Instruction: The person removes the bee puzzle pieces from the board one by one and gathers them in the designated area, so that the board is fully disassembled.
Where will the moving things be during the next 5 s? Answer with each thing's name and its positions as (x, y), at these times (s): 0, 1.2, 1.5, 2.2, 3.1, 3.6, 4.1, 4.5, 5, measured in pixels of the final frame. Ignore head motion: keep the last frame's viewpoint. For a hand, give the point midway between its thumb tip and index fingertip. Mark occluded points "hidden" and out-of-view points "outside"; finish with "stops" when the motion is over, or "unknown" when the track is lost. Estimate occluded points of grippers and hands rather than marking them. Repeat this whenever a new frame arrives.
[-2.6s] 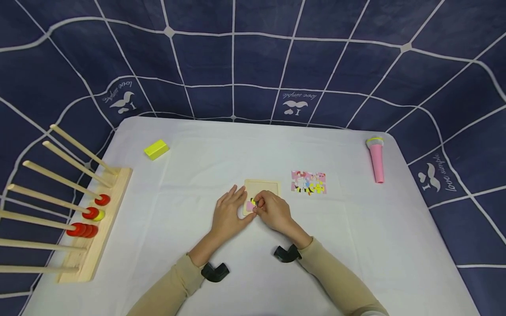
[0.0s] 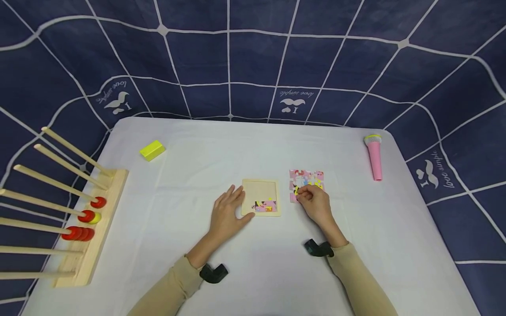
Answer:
pink and black puzzle edge piece: (259, 206) (259, 206) (258, 205) (259, 205) (274, 198) (309, 194) (308, 197) stops
right hand: (296, 196) (261, 204) (259, 207) (260, 209) (278, 196) (311, 193) (312, 197) (311, 198) (304, 195)

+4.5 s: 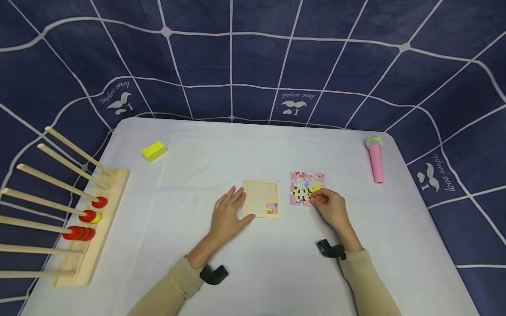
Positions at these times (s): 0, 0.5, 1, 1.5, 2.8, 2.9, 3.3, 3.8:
pink and orange puzzle corner piece: (272, 208) (272, 208) (272, 208) (272, 206) (278, 204) (286, 202) (321, 196) hidden
right hand: (311, 200) (304, 196) (275, 205) (269, 209) (279, 205) (287, 203) (324, 197) unknown

